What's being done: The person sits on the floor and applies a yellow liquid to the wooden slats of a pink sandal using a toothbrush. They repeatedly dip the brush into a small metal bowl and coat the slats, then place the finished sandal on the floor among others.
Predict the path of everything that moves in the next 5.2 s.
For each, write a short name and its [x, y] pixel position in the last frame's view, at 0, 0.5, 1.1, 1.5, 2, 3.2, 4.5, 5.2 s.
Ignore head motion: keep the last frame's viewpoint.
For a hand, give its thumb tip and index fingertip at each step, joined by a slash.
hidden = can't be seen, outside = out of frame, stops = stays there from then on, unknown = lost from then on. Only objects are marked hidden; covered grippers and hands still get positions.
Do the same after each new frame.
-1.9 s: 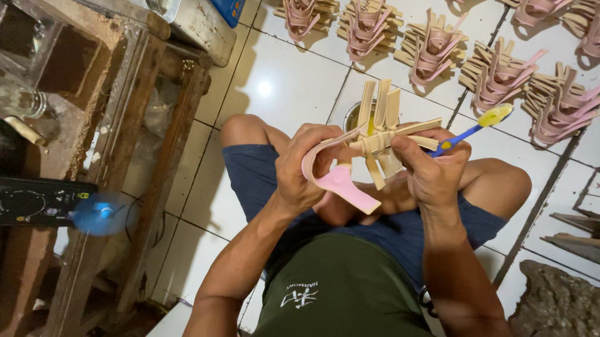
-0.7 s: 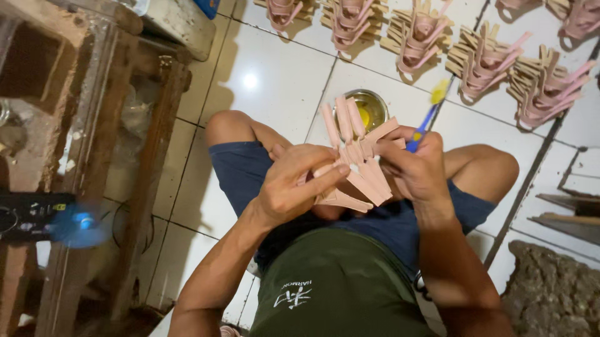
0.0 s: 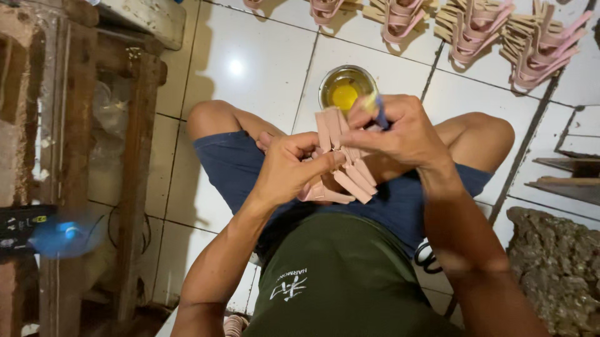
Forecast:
pink and tan strappy sandal upper: [339, 157] [342, 133] [342, 130] [334, 136] [318, 168] [323, 140] [334, 165] [319, 139]
blue and yellow toothbrush: [379, 112] [413, 71] [403, 82] [388, 90] [391, 107] [460, 83] [384, 111] [412, 84]
left hand: [336, 160]/[339, 154] [325, 127]/[331, 117] [330, 135]/[331, 116] [333, 137]/[330, 122] [313, 142]/[337, 150] [319, 159]/[312, 131] [323, 181]/[330, 176] [313, 147]/[309, 133]
right hand: [350, 134]/[355, 125] [363, 107]/[362, 83] [359, 117]/[359, 108] [349, 123]/[348, 119] [350, 144]/[345, 116] [393, 102]/[384, 100] [352, 148]/[351, 139] [376, 112]/[361, 106]

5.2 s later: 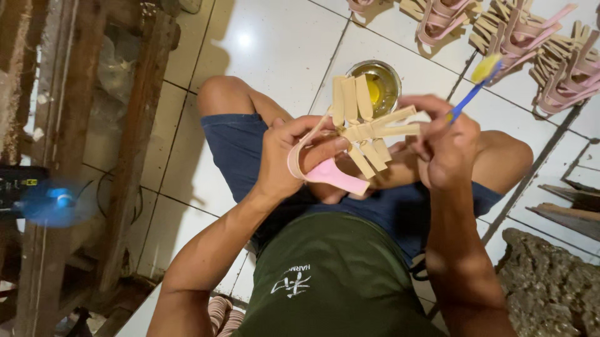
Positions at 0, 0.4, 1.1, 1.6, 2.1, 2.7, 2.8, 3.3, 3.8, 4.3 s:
pink and tan strappy sandal upper: [351, 139] [351, 135] [326, 125] [334, 124] [366, 156] [354, 154] [353, 149] [357, 151] stops
blue and yellow toothbrush: [471, 94] [452, 109] [395, 97] [434, 105] [432, 108] [420, 84] [464, 64] [418, 92] [410, 82] [414, 81]
left hand: [343, 146]/[339, 129] [329, 132]/[333, 113] [303, 121]/[302, 107] [309, 109]/[313, 96] [361, 110]/[373, 93] [353, 102]/[368, 86] [345, 98]/[356, 82] [349, 153]/[355, 130] [359, 169]/[384, 149] [362, 165]/[385, 139]
right hand: [423, 119]/[404, 109] [392, 126]/[393, 121] [396, 99]/[393, 90] [437, 111]/[437, 107] [447, 124]/[449, 103] [440, 110]/[438, 91] [469, 88]/[469, 68] [391, 120]/[394, 107] [381, 115]/[387, 94] [385, 115]/[390, 92]

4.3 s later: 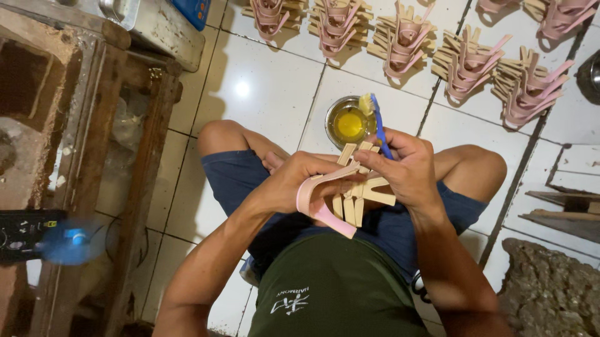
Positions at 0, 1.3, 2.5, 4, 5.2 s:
pink and tan strappy sandal upper: [345, 187] [328, 198] [316, 181] [317, 166] [330, 176]
blue and yellow toothbrush: [380, 128] [381, 151] [416, 123] [389, 139] [390, 131]
left hand: [346, 197]/[362, 175] [316, 218]/[347, 180] [311, 189]/[331, 159] [318, 166]/[331, 148] [334, 169]/[338, 143]
right hand: [361, 155]/[363, 138] [400, 160]/[390, 143] [428, 144]/[427, 129] [396, 147]/[393, 127] [399, 147]/[393, 126]

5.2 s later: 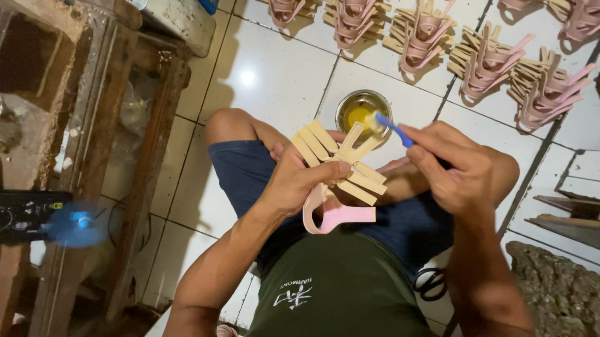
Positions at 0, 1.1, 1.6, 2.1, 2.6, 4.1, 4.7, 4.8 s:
pink and tan strappy sandal upper: [337, 174] [327, 176] [316, 151] [312, 152] [308, 146] [282, 146] [275, 102] [288, 104]
blue and yellow toothbrush: [400, 134] [392, 145] [397, 136] [389, 144] [399, 144] [367, 126] [472, 111] [439, 124]
left hand: [342, 167]/[347, 142] [334, 166]/[346, 140] [318, 135]/[326, 112] [314, 138]/[321, 114] [311, 143]/[310, 111] [307, 157]/[311, 147] [312, 112]/[304, 112] [326, 116]/[318, 111]
right hand: [409, 150]/[404, 129] [408, 148]/[402, 133] [409, 154]/[407, 137] [401, 155]/[398, 137] [412, 161]/[409, 144] [371, 129]/[370, 122] [476, 131]/[477, 120] [446, 144]/[445, 130]

